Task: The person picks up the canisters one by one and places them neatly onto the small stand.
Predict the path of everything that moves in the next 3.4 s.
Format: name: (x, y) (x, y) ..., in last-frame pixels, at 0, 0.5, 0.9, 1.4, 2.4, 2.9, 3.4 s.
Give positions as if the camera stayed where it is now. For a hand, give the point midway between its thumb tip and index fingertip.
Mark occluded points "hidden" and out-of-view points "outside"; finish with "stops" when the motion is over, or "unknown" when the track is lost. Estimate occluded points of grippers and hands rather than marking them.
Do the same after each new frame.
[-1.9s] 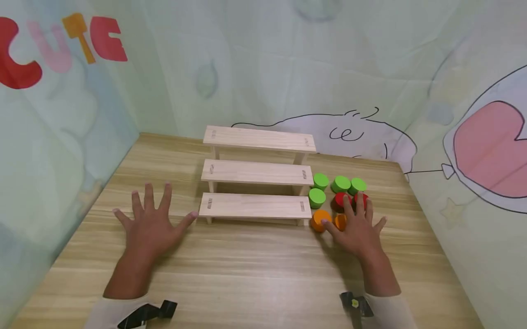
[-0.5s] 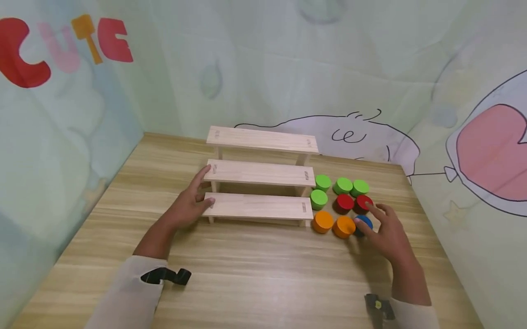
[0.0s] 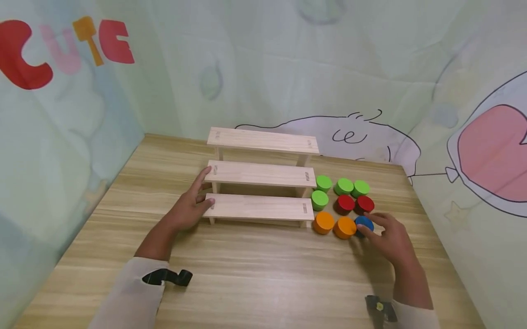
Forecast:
blue round canister: (364, 226) (363, 225) (363, 225) (369, 228) (361, 189) (337, 164) (303, 139)
right hand: (349, 219) (350, 225) (350, 227) (356, 226) (348, 190) (326, 164) (294, 138)

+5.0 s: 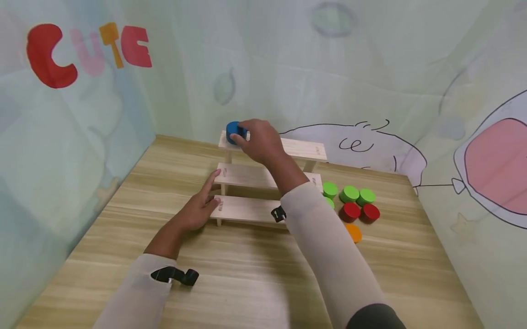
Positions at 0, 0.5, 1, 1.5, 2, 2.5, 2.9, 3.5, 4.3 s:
right hand: (226, 132) (226, 133) (226, 131) (242, 146) (274, 163) (294, 181) (315, 194) (335, 208) (341, 224)

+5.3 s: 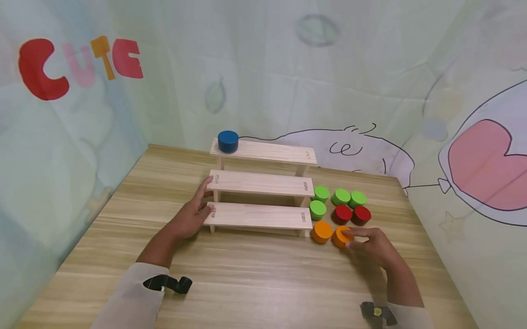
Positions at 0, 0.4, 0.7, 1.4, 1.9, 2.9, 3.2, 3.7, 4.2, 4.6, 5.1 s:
orange round canister: (343, 237) (342, 236) (344, 235) (349, 214) (343, 194) (299, 151) (285, 149) (273, 146) (268, 145) stops
right hand: (333, 237) (333, 237) (334, 235) (339, 216) (338, 193) (291, 152) (276, 149) (263, 144) stops

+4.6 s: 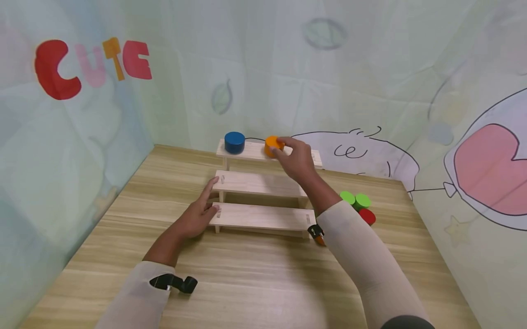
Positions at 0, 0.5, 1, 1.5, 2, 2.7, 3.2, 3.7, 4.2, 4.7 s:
right hand: (264, 144) (267, 143) (277, 145) (288, 154) (295, 174) (310, 201) (314, 214) (317, 222) (318, 227) (316, 233)

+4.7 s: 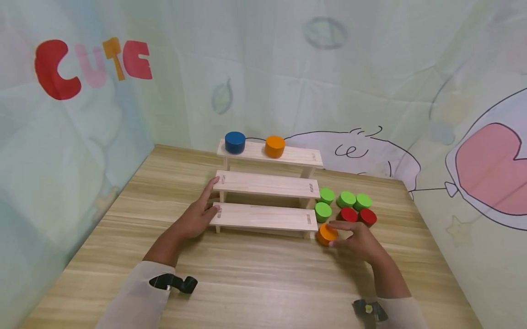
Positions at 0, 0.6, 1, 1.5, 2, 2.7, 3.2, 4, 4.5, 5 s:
orange round canister: (328, 235) (327, 234) (328, 234) (331, 229) (338, 217) (347, 206) (348, 199) (339, 172) (323, 151) (317, 147)
right hand: (317, 233) (318, 234) (318, 234) (322, 228) (330, 219) (338, 210) (338, 202) (329, 175) (313, 152) (307, 146)

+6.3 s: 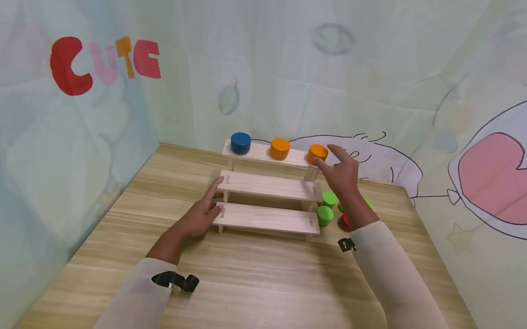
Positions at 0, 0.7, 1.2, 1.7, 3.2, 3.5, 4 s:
right hand: (311, 152) (320, 162) (325, 175) (334, 190) (354, 209) (356, 211) (358, 217)

